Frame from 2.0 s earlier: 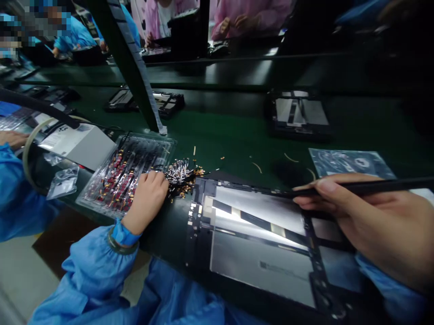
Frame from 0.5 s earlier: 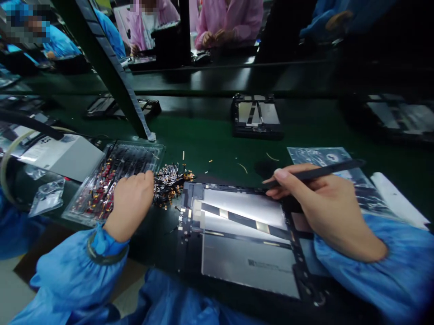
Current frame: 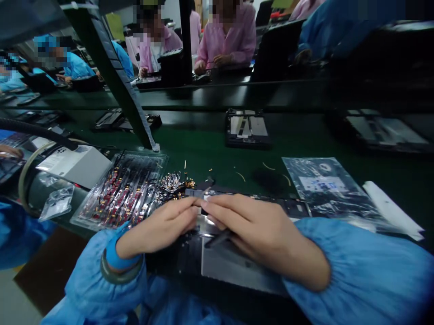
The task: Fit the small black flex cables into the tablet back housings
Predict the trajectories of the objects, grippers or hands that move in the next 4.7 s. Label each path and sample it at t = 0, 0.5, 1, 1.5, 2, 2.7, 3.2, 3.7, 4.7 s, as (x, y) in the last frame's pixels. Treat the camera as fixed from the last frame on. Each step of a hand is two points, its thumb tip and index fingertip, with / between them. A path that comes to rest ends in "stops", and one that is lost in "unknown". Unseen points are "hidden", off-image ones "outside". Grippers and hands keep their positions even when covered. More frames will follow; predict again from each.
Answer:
black tweezers: (218, 238) (227, 250) (250, 243) (276, 244) (266, 201) (289, 218) (257, 223) (252, 226) (277, 234)
small black flex cable: (199, 202) (216, 199) (214, 204) (196, 201) (227, 217) (247, 202) (244, 196) (245, 198) (254, 203)
left hand: (201, 208)/(208, 221) (214, 213)/(210, 235) (213, 211)/(222, 220) (201, 203)/(221, 203) (228, 225)/(239, 232) (167, 210)/(168, 215) unknown
right hand: (219, 219)/(203, 209) (234, 225)/(219, 212) (249, 220)/(231, 207) (255, 216)/(247, 217) (228, 199)/(221, 208) (259, 210)/(253, 218) (262, 206)/(252, 199) (269, 207)/(253, 200) (294, 215)/(270, 207)

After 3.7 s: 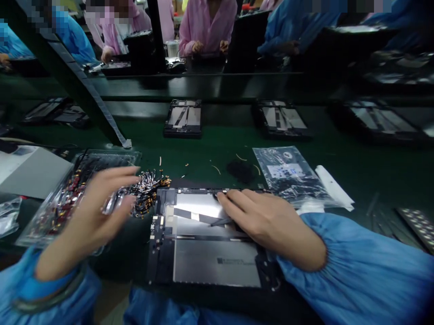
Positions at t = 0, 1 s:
black tweezers: (222, 222) (245, 227)
small black flex cable: (216, 195) (224, 198)
right hand: (237, 202)/(223, 196) (259, 207)/(239, 201)

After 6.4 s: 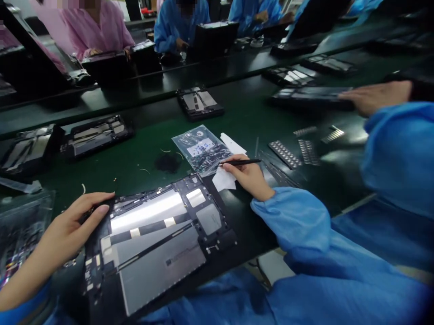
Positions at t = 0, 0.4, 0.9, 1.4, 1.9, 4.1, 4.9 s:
black tweezers: (241, 162) (238, 164) (246, 160) (158, 188) (162, 177) (133, 224) (132, 264)
small black flex cable: hidden hidden hidden hidden hidden (50, 240) (93, 240)
left hand: (109, 207)/(113, 198) (112, 203)/(115, 198) (108, 207)/(110, 195) (149, 235)/(146, 228) (113, 237)/(115, 218) (43, 261)/(62, 248) (88, 267)/(109, 253)
right hand: (223, 165)/(224, 162) (220, 167)/(221, 165) (223, 164)/(224, 166) (138, 199)/(151, 199) (137, 193)/(151, 189) (115, 234)/(108, 230) (120, 252)/(116, 257)

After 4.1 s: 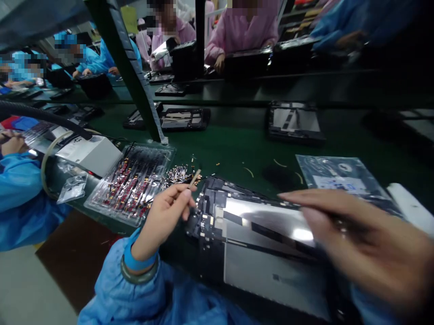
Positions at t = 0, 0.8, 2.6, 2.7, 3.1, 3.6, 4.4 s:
black tweezers: (339, 226) (288, 253) (280, 234) (279, 233) (278, 232) (288, 237) (306, 246)
small black flex cable: (195, 179) (255, 205) (273, 202) (272, 202) (275, 201) (285, 211) (285, 210)
left hand: (190, 190)/(195, 189) (263, 226)/(267, 226) unknown
right hand: (286, 216)/(271, 206) (275, 232)/(265, 233) (294, 221)/(280, 206) (293, 219)/(280, 206) (295, 215)/(279, 205) (342, 230)/(303, 217) (327, 225)/(303, 217)

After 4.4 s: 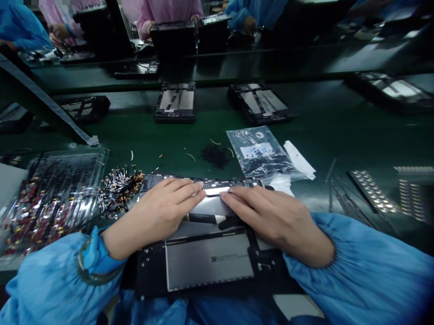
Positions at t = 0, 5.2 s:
black tablet back housing: (259, 101) (241, 104)
left hand: (185, 204)/(205, 195) (152, 174)/(155, 159)
right hand: (240, 199)/(226, 196) (270, 107)/(270, 120)

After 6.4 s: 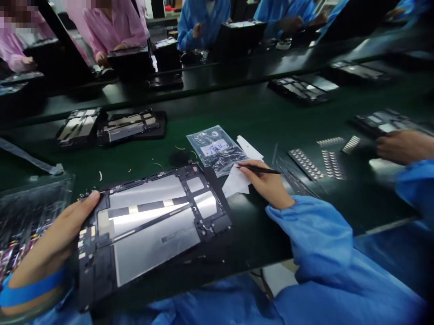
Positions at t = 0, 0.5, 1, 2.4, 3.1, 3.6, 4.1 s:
black tweezers: (259, 169) (259, 161) (269, 165) (267, 166) (286, 175) (290, 171) (316, 175)
black tablet back housing: (155, 226) (148, 227) hidden (189, 224) stops
right hand: (240, 170)/(239, 165) (240, 159)/(240, 157) (248, 161)/(247, 158) (250, 164)/(249, 162) (266, 172)/(271, 172) (274, 166)/(275, 166) (285, 171)/(294, 164)

